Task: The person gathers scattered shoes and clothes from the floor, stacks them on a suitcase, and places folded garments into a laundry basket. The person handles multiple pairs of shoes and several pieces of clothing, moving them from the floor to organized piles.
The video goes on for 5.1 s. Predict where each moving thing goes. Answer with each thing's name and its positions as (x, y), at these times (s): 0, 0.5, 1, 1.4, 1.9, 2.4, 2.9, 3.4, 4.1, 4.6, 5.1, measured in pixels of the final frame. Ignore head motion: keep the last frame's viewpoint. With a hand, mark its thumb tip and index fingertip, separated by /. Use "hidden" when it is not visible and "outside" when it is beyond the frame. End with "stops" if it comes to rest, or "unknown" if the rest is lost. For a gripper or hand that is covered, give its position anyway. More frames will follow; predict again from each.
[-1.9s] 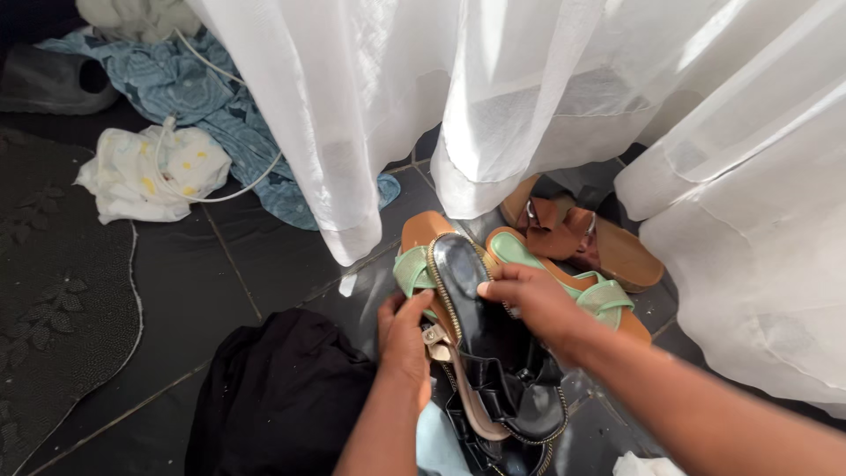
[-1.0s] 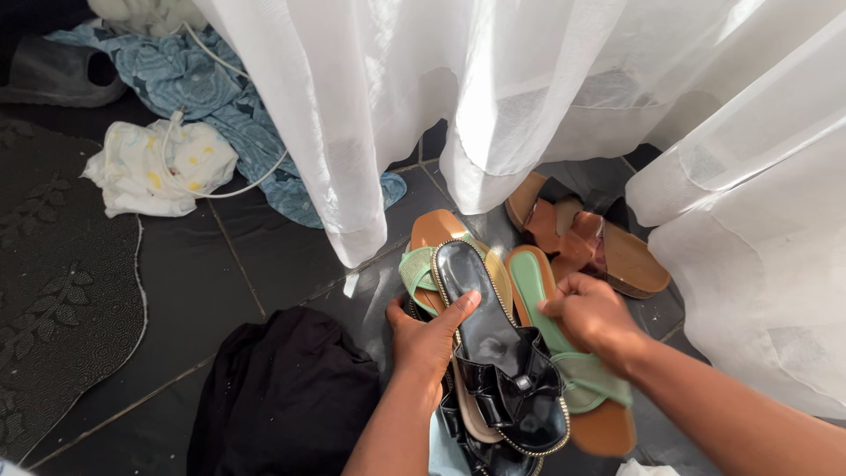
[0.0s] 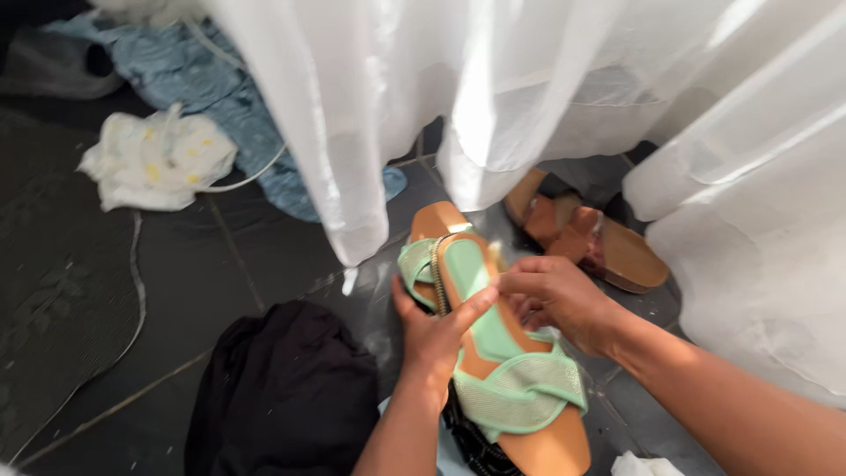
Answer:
mint green cross-strap sandal: (508, 354) (495, 352) (495, 351) (498, 356) (556, 453) hidden hidden hidden hidden hidden hidden
mint green cross-strap sandal: (426, 254) (424, 254) (424, 253) (421, 258) (423, 295) hidden hidden hidden hidden hidden hidden
black patent bow sandal: (463, 423) (451, 411) (450, 410) (453, 415) outside hidden hidden hidden hidden hidden hidden
black patent bow sandal: (476, 447) (471, 450) (470, 451) (475, 457) outside hidden hidden hidden hidden hidden hidden
pair of brown and black sandals: (582, 233) (574, 235) (572, 245) (569, 254) (572, 275) hidden hidden hidden hidden hidden hidden
left hand: (483, 286)/(394, 280) (484, 291)/(410, 274) (482, 290)/(415, 279) (482, 295)/(419, 282) (517, 344)/(438, 317) unknown
right hand: (497, 283)/(507, 298) (540, 295)/(578, 214) (528, 316)/(602, 244) (536, 301)/(592, 263) (563, 380)/(589, 307) unknown

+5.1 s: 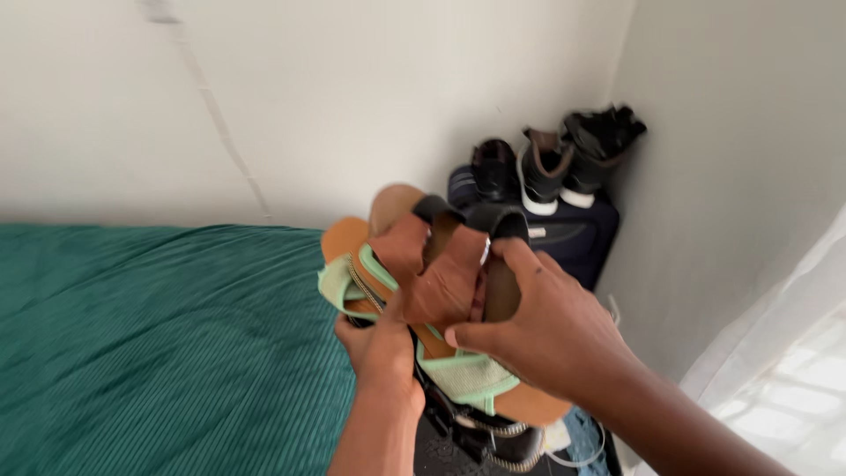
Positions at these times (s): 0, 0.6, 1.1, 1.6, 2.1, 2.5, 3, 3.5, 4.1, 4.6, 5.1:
mint green cross-strap sandal: (456, 368) (463, 219) (477, 150) (492, 134) (491, 108) (512, 112) (531, 125) (542, 124) (553, 117) (590, 123) (573, 103)
mint green cross-strap sandal: (344, 278) (403, 137) (439, 81) (474, 62) (503, 33) (509, 43) (501, 63) (504, 69) (513, 71) (538, 91) (535, 93)
black patent bow sandal: hidden hidden hidden hidden (508, 62) (510, 51) hidden hidden (528, 74) (558, 103) (559, 92)
black patent bow sandal: (478, 436) (463, 192) (490, 129) (509, 81) (525, 43) (542, 50) (538, 65) (535, 80) (532, 83) (543, 110) (538, 111)
beige strappy sandal with tan sole: hidden hidden hidden hidden (527, 63) (595, 109) (598, 92) stops
beige strappy sandal with tan sole: hidden hidden (479, 87) (498, 66) (513, 31) (525, 41) (532, 62) hidden hidden (545, 106) (542, 106)
pair of brown and black sandals: (447, 267) (468, 139) (523, 102) (542, 125) (522, 114) stops
left hand: (406, 274)/(353, 298) (439, 145)/(401, 174) (465, 94)/(438, 119) (479, 77)/(482, 106) (485, 56)/(508, 64) (497, 63)/(516, 74) (516, 72)/(511, 96) (527, 69)/(507, 97) (522, 76)/(508, 92) (543, 111)/(528, 110) (521, 107)/(511, 109)
right hand: (456, 339)/(501, 266) (466, 166)/(497, 146) (505, 116)/(543, 109) (531, 140)/(547, 134) (532, 81)/(525, 98) (581, 101)/(614, 95) (577, 92)/(596, 91) (539, 84)/(544, 100) (547, 83)/(556, 90) (582, 95)/(595, 99) (567, 75)/(581, 73)

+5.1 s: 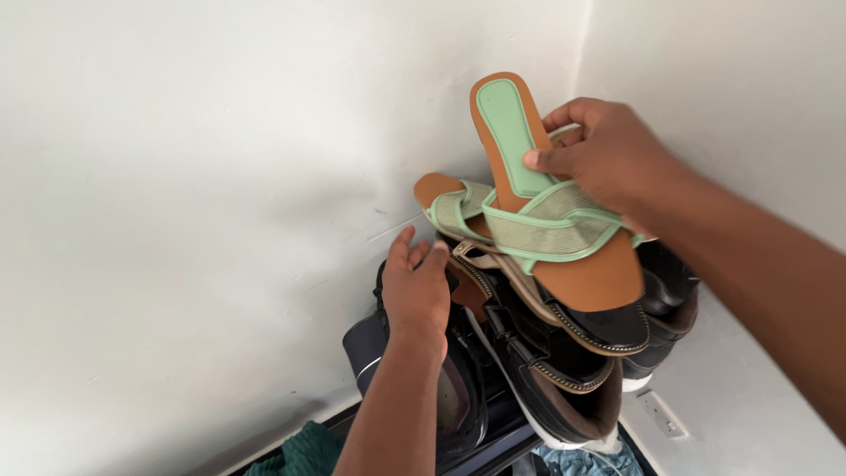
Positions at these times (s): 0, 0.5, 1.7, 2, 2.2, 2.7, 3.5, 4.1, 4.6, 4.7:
mint green cross-strap sandal: (550, 201) (524, 206) (423, 319) (424, 325) (432, 332) (412, 326) (412, 326) hidden hidden hidden
left hand: (441, 247)/(411, 233) (442, 228)/(427, 212) (367, 292)/(383, 287) (363, 299)/(373, 290) (379, 265)/(390, 247) (493, 225)/(504, 208) outside unknown
right hand: (531, 162)/(545, 132) (502, 241)/(523, 189) (409, 336)/(414, 284) (421, 340)/(421, 293) (415, 322)/(422, 278) (488, 268)/(496, 237) outside unknown

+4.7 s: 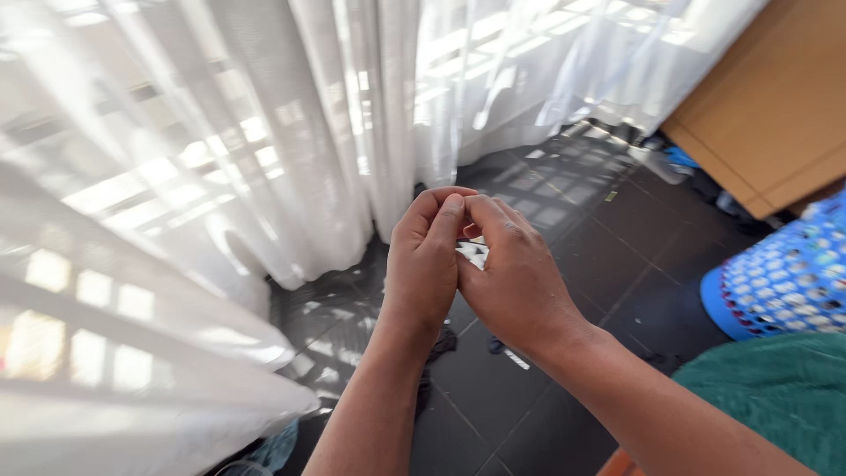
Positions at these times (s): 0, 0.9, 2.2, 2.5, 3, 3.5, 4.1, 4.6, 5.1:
black and white triangle-pattern pouch: (473, 253) (473, 253) (473, 253) (473, 253) (475, 255) (457, 253) (462, 261) (457, 246) (453, 259)
maroon garment: (439, 222) (439, 222) (439, 222) (439, 222) (439, 227) (479, 242) (495, 261) (495, 240) (489, 242)
left hand: (454, 204)/(477, 204) (457, 117)/(467, 118) (483, 222)/(466, 228) (483, 245)/(468, 255) (478, 249)/(470, 257) (464, 247)/(462, 248) (473, 245)/(472, 276) (469, 235)/(474, 244) (462, 246)/(467, 251)
right hand: (445, 250)/(454, 214) (466, 142)/(455, 115) (494, 198)/(469, 196) (487, 221)/(464, 221) (483, 241)/(465, 239) (481, 238)/(480, 245) (478, 257)/(476, 259) (474, 230)/(466, 236) (463, 224)/(447, 231)

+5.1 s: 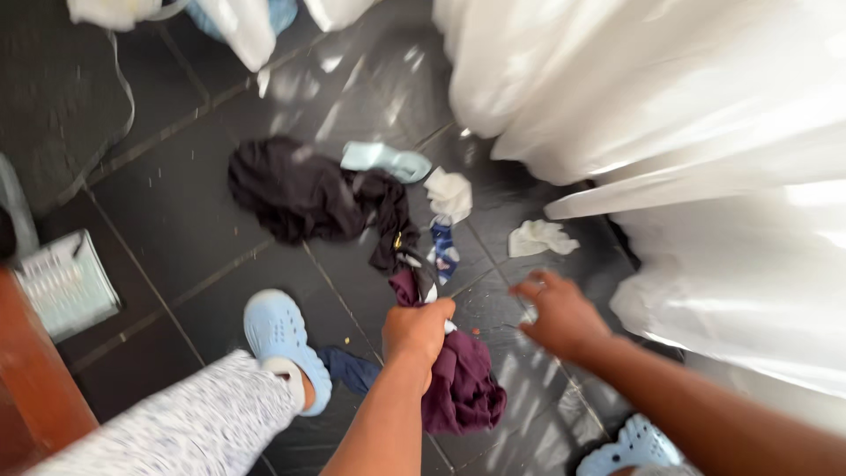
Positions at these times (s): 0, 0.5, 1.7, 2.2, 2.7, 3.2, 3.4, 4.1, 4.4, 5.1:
black and white triangle-pattern pouch: (428, 288) (423, 324) (424, 259) (450, 315) (204, 383) hidden hidden hidden hidden hidden
maroon garment: (457, 377) (440, 377) (442, 302) (459, 366) outside hidden hidden hidden hidden hidden
navy striped sock: (443, 249) (443, 249) (444, 260) (458, 302) (260, 291) hidden hidden hidden hidden hidden
white sock: (448, 194) (448, 194) (462, 259) (474, 294) (325, 280) hidden hidden hidden hidden hidden
crumpled white sock: (542, 239) (542, 239) (492, 233) (477, 268) (267, 262) hidden hidden hidden hidden hidden
left hand: (447, 310)/(443, 322) (437, 332)/(431, 337) (439, 266)/(426, 268) (454, 307)/(458, 310) (163, 343)/(223, 323) unknown
right hand: (521, 329)/(512, 291) (493, 311)/(484, 278) (461, 271)/(471, 259) (467, 311)/(462, 297) (276, 281)/(237, 299) unknown

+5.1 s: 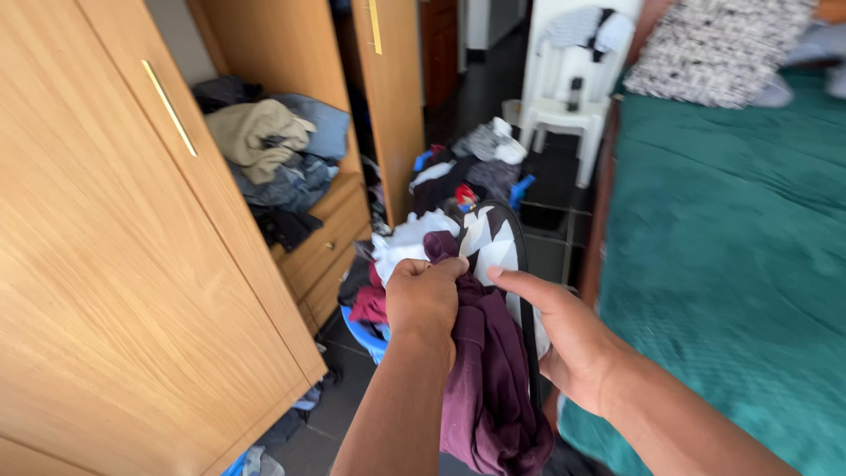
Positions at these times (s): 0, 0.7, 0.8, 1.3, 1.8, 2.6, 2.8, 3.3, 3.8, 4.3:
black and white triangle-pattern pouch: (500, 271) (437, 181) (434, 181) (440, 239) (462, 270) (459, 285) stops
maroon garment: (486, 370) (442, 240) (432, 235) (422, 258) (421, 267) (419, 272) (419, 270) (420, 274) (419, 277) (414, 261)
navy striped sock: hidden hidden hidden hidden (424, 210) (429, 229) (429, 230) (428, 229) (426, 211) (421, 211)
white sock: hidden hidden hidden hidden (447, 226) (451, 245) (452, 246) (452, 245) (448, 230) (445, 230)
left hand: (463, 260)/(443, 272) (416, 191)/(411, 202) (407, 190)/(405, 198) (400, 229)/(391, 236) (420, 235)/(406, 229) (433, 254)/(411, 243) (432, 254)/(410, 243) (433, 257)/(411, 245) (426, 250)/(406, 241) (420, 263)/(396, 250)
right hand: (493, 278)/(482, 285) (433, 201)/(431, 199) (429, 198)/(427, 196) (432, 222)/(448, 208) (430, 258)/(422, 240) (431, 277)/(431, 263) (432, 277)/(432, 263) (431, 276)/(429, 259) (428, 261)/(422, 237) (430, 287)/(412, 247)

